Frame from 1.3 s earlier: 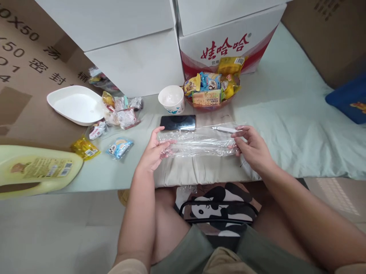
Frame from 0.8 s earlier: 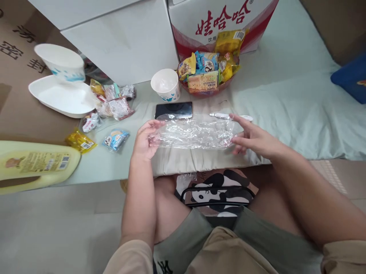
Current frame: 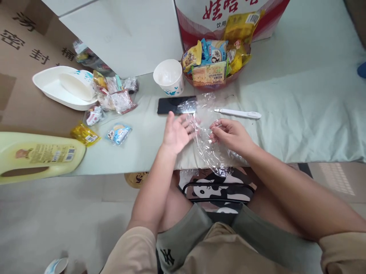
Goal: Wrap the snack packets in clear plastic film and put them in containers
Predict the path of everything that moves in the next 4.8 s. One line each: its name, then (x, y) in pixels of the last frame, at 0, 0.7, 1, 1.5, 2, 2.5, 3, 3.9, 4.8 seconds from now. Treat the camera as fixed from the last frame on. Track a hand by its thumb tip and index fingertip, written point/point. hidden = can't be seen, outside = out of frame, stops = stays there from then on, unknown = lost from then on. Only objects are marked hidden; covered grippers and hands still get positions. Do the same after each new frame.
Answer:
clear plastic film sheet: (210, 137) (201, 126) (206, 146) (211, 137) (212, 138) (218, 115) (200, 129) hidden hidden
left hand: (176, 108)/(189, 112) (193, 128)/(191, 124) (189, 128)/(189, 136) (203, 133)/(201, 128) (189, 131)/(193, 132) (191, 125)/(186, 121) (196, 136)/(198, 125) (160, 121)/(162, 123) (180, 118)/(180, 122)
right hand: (209, 129)/(211, 131) (215, 126)/(210, 121) (221, 123)/(219, 126) (213, 130)/(217, 114) (220, 125)/(219, 126) (219, 124)/(226, 118) (198, 135)/(210, 124) (163, 90)/(164, 85) (215, 92)/(217, 96)

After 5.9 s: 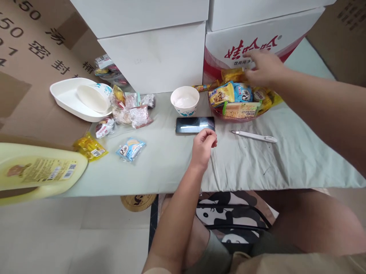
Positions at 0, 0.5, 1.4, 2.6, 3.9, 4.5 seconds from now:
red bowl filled with snacks: (241, 101) (248, 99) (344, 66) (313, 33) stops
yellow snack packet with barcode: (234, 75) (241, 74) (326, 43) hidden hidden hidden
brown snack packet: (140, 116) (140, 116) (140, 116) (140, 116) (234, 139) (215, 134)
clear plastic film wrapper: (140, 116) (140, 116) (140, 116) (140, 116) (236, 137) (217, 133)
left hand: (215, 136)/(214, 140) (221, 138)/(212, 126) (313, 89)/(299, 83) (219, 144)/(215, 143) (213, 158)/(207, 160) (217, 135)/(211, 129)
right hand: (246, 75)/(243, 59) (262, 106)/(263, 98) (333, 97)/(337, 93) (301, 142)/(303, 141) (233, 135)/(233, 139) (259, 137)/(254, 133)

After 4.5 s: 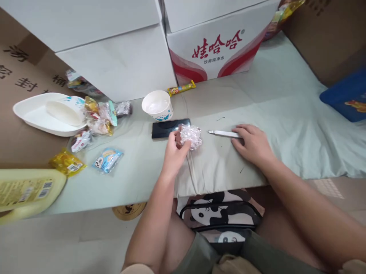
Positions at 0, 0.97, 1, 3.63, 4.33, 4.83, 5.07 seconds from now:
brown snack packet: (189, 138) (168, 136) (169, 137) (165, 156) (182, 146) (206, 146) (203, 145)
clear plastic film wrapper: (191, 137) (169, 134) (170, 135) (165, 156) (183, 144) (207, 144) (204, 143)
white plastic container: (50, 114) (50, 114) (50, 114) (217, 83) (226, 96) stops
white utility knife: (228, 134) (228, 134) (228, 134) (228, 134) (228, 131) (222, 149) (234, 142)
left hand: (190, 140)/(184, 133) (170, 140)/(163, 135) (171, 142)/(164, 136) (164, 170)/(164, 152) (183, 152)/(176, 134) (204, 154)/(199, 136) (202, 152)/(194, 134)
right hand: (233, 137)/(230, 132) (232, 140)/(229, 135) (232, 140)/(229, 133) (213, 119)/(212, 99) (228, 137)/(222, 128) (226, 150)/(217, 147) (238, 143)/(231, 142)

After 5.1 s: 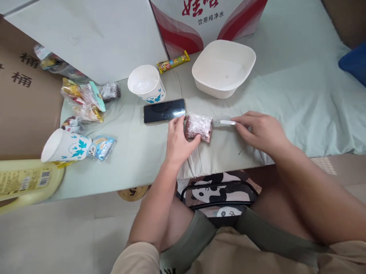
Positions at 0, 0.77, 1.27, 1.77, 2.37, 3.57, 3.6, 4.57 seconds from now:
brown snack packet: (198, 128) (202, 134) (201, 129) (202, 123) (198, 134) (206, 147) stops
clear plastic film wrapper: (200, 126) (193, 132) (196, 131) (196, 125) (199, 135) (198, 143) (198, 143) (197, 148)
white utility knife: (232, 123) (247, 119) stops
left hand: (197, 135)/(188, 116) (179, 125)/(176, 124) (175, 123)/(170, 120) (185, 135)/(182, 125) (185, 148)/(180, 144) (179, 130)/(175, 129) (180, 132)/(176, 131) (158, 116)/(160, 120)
right hand: (236, 124)/(229, 123) (214, 139)/(209, 134) (233, 127)/(225, 129) (223, 128)/(218, 122) (227, 146)/(222, 148) (227, 157)/(210, 133) (227, 156)/(210, 134) (188, 202)/(178, 198)

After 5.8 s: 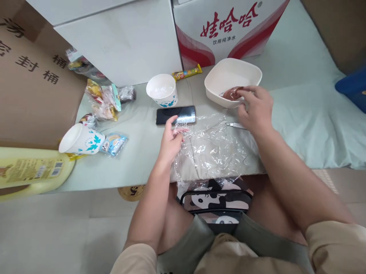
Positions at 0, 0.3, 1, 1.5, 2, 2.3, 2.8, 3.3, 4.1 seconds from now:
brown snack packet: (233, 94) (236, 99) (221, 95) stops
clear plastic film wrapper: (209, 151) (210, 152) (209, 152) (204, 153) (201, 150) (197, 150) (200, 149) (196, 152) (195, 149)
white plastic container: (233, 82) (241, 85) (229, 84) stops
left hand: (182, 136)/(177, 117) (182, 138)/(177, 118) (181, 136)/(176, 119) (190, 137)/(177, 115) (182, 140)/(183, 126) (163, 127)/(161, 125) (179, 147)/(178, 136) (167, 146)/(161, 147) (161, 128)/(159, 130)
right hand: (242, 103)/(234, 90) (237, 110)/(231, 106) (233, 118)/(227, 102) (211, 145)/(203, 135) (211, 164)/(200, 143) (211, 165)/(201, 143) (217, 147)/(209, 140) (225, 138)/(227, 141) (237, 132)/(231, 120)

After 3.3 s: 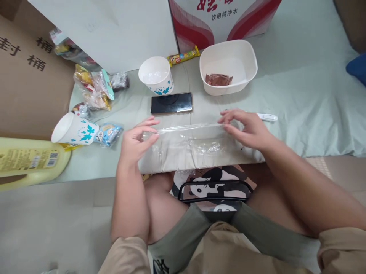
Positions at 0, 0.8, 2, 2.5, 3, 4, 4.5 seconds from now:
clear plastic film wrapper: (190, 141) (191, 139) (198, 155) (185, 141) (198, 133) (195, 141) (195, 143)
left hand: (160, 135)/(155, 136) (155, 117)/(153, 120) (169, 114)/(168, 115) (128, 108)/(140, 103) (192, 124)/(186, 122) (191, 141)/(189, 137) (182, 142)/(184, 132)
right hand: (221, 125)/(223, 129) (234, 119)/(228, 107) (201, 151)/(204, 150) (201, 138)/(200, 136) (206, 128)/(202, 123) (212, 130)/(207, 122) (212, 142)/(204, 142)

